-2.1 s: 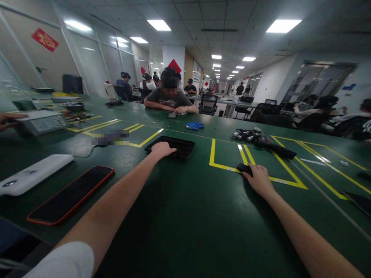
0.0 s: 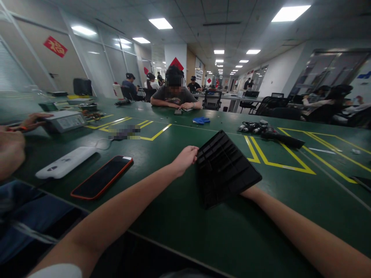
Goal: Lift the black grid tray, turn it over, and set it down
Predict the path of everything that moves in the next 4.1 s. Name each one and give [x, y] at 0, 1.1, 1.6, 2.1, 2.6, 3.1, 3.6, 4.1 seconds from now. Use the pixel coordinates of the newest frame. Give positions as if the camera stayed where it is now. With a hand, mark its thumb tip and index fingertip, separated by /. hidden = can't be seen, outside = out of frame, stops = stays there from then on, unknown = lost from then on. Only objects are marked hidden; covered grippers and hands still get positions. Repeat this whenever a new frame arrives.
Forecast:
black grid tray: [225, 168] [226, 168] [226, 168] [210, 157] [180, 152] stops
left hand: [198, 153]/[200, 152] [210, 160]/[204, 168] [205, 160]/[204, 160] [200, 160]/[195, 153] [181, 144]/[182, 142] [224, 188]/[230, 173] [238, 211]/[246, 193] [207, 177]/[207, 179]

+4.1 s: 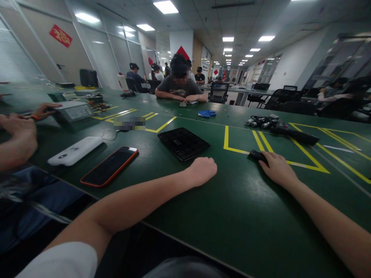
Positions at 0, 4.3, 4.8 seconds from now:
black grid tray: [184, 144] [242, 175] [241, 175]
left hand: [211, 170]/[211, 172] [217, 160]/[213, 158] [225, 182]/[221, 164]

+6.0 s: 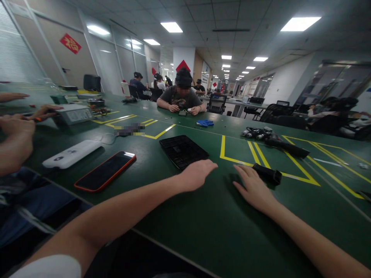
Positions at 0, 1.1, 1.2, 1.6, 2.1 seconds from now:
left hand: [203, 170]/[215, 166] [243, 243]/[243, 239] [243, 243]/[248, 240] [211, 183]/[214, 176] [185, 146]/[188, 146]
right hand: [237, 180]/[236, 167] [215, 198]/[209, 208] [218, 195]/[211, 202] [267, 167]/[267, 162] [265, 168]/[264, 167]

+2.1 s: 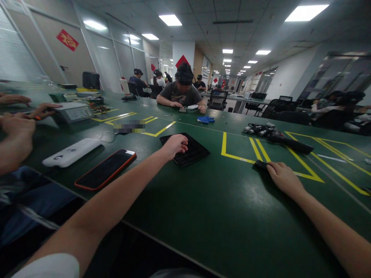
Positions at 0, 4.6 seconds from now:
black grid tray: [185, 149] [228, 170]
left hand: [185, 143]/[189, 144] [210, 171]/[205, 161]

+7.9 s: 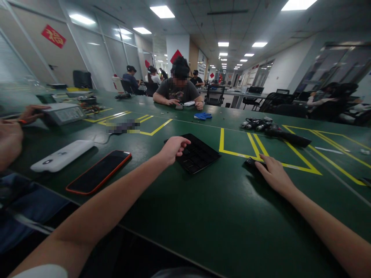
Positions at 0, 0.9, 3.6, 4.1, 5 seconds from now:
black grid tray: [193, 154] [237, 171] [224, 163] [197, 155] [195, 156]
left hand: [188, 143]/[192, 146] [220, 174]/[216, 164] [208, 165]/[202, 158] [189, 146]/[191, 142] [220, 184]/[216, 178]

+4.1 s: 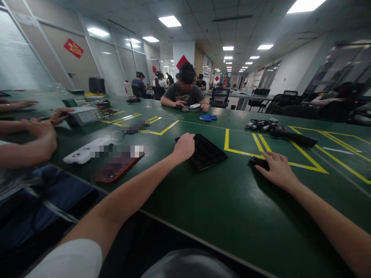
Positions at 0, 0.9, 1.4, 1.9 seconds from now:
left hand: [196, 143]/[197, 140] [225, 177]/[221, 172] [198, 136]/[200, 139] [199, 155]/[191, 150]

